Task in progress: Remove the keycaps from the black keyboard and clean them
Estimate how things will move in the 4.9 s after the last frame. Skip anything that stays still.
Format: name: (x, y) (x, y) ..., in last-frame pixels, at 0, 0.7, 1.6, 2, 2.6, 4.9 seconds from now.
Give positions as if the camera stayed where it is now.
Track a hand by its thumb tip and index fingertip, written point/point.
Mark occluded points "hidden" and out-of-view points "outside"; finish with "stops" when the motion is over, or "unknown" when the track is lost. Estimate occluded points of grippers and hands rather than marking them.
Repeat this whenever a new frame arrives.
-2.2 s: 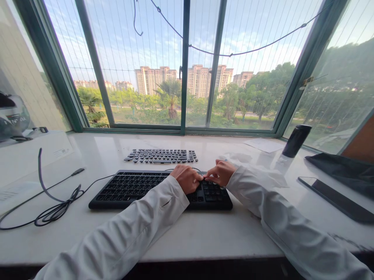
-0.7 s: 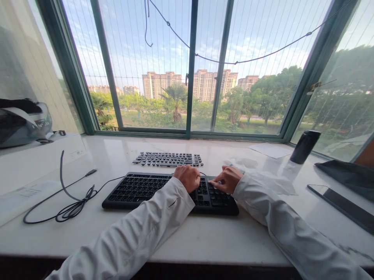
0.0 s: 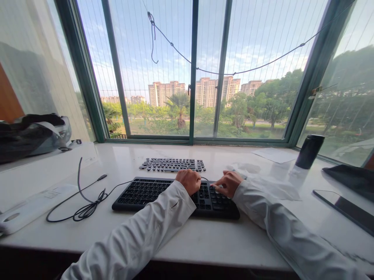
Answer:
small black keycap: hidden hidden hidden (204, 169) (210, 176) (208, 205)
left hand: (199, 180)/(200, 180) (185, 174)/(187, 174) (186, 176)/(188, 176) (185, 177)/(187, 178) (191, 180)/(195, 179) (202, 206)/(206, 209)
right hand: (214, 186)/(212, 187) (217, 181)/(216, 182) (210, 169)/(212, 169) (205, 170)/(206, 169) (211, 180)/(212, 176) (210, 207)/(210, 205)

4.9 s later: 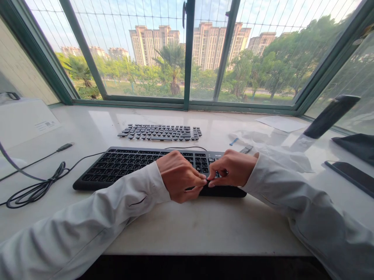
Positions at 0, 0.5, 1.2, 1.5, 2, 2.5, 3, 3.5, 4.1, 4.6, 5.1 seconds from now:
small black keycap: hidden hidden hidden hidden (197, 139) (199, 135) (194, 146) (196, 153) (202, 174) (201, 178) (201, 181)
left hand: (200, 185)/(204, 187) (201, 186)/(198, 189) (193, 157)/(190, 159) (188, 144)/(178, 152) (181, 140)/(175, 146) (181, 139)/(176, 146) (195, 154)/(197, 139) (196, 155)/(196, 152) (199, 175)/(203, 173) (199, 180)/(201, 178) (197, 182)/(200, 182)
right hand: (210, 184)/(210, 180) (214, 187)/(222, 188) (210, 168)/(208, 168) (214, 145)/(214, 145) (198, 140)/(199, 137) (201, 137)/(201, 138) (197, 146)/(199, 146) (198, 154)/(197, 151) (205, 176)/(204, 171) (203, 179)/(202, 175) (203, 182)/(202, 177)

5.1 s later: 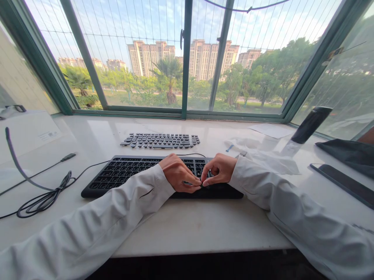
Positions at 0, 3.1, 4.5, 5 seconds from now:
small black keycap: hidden hidden (192, 144) (196, 163)
left hand: (199, 186)/(201, 185) (192, 172)/(184, 177) (180, 152)/(177, 154) (194, 164)/(197, 158)
right hand: (204, 185)/(202, 181) (207, 185)/(205, 188) (194, 147)/(195, 142) (197, 167)/(200, 163)

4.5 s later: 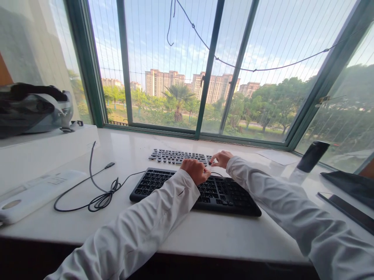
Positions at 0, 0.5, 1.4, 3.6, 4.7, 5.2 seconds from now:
small black keycap: (210, 163) (218, 181) (218, 184) (218, 200) stops
left hand: (207, 170)/(202, 172) (219, 182)/(219, 176) (222, 186)/(221, 182) unknown
right hand: (212, 166)/(212, 162) (220, 185)/(220, 182) (222, 185)/(221, 186) (223, 199)/(220, 199) (223, 201)/(221, 200) (226, 204)/(229, 207)

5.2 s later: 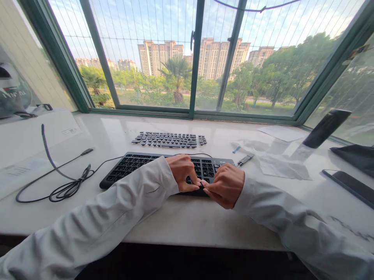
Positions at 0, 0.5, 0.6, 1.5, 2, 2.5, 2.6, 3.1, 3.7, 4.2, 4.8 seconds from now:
small black keycap: hidden hidden hidden hidden (204, 144) (206, 146) (205, 150) (204, 166) (208, 172) (207, 179) (207, 179)
right hand: (207, 188)/(212, 190) (207, 190)/(210, 189) (207, 190)/(213, 191) (213, 154)/(214, 154) (203, 144)/(207, 144) (205, 148)/(207, 147) (206, 151)/(207, 149) (205, 170)/(204, 167) (210, 173)/(210, 170) (208, 177)/(207, 173) (209, 180)/(207, 175)

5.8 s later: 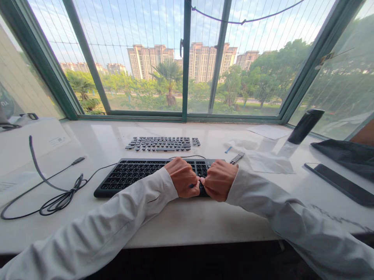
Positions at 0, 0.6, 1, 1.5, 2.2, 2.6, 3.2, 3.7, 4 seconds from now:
small black keycap: hidden hidden hidden hidden hidden (194, 142) (196, 148) (196, 160) (197, 159)
left hand: (199, 183)/(191, 186) (192, 167)/(187, 171) (186, 160)/(182, 164) (185, 158)/(182, 161) (184, 158)/(182, 162) (186, 159)/(184, 162) (187, 156)/(186, 159) (191, 160)/(194, 157) (194, 162)/(198, 159)
right hand: (207, 187)/(211, 186) (211, 178)/(206, 179) (212, 153)/(211, 151) (194, 146)/(196, 142) (195, 144)/(197, 143) (196, 146)/(198, 144) (199, 148)/(200, 146) (198, 161)/(199, 159) (199, 166)/(195, 158)

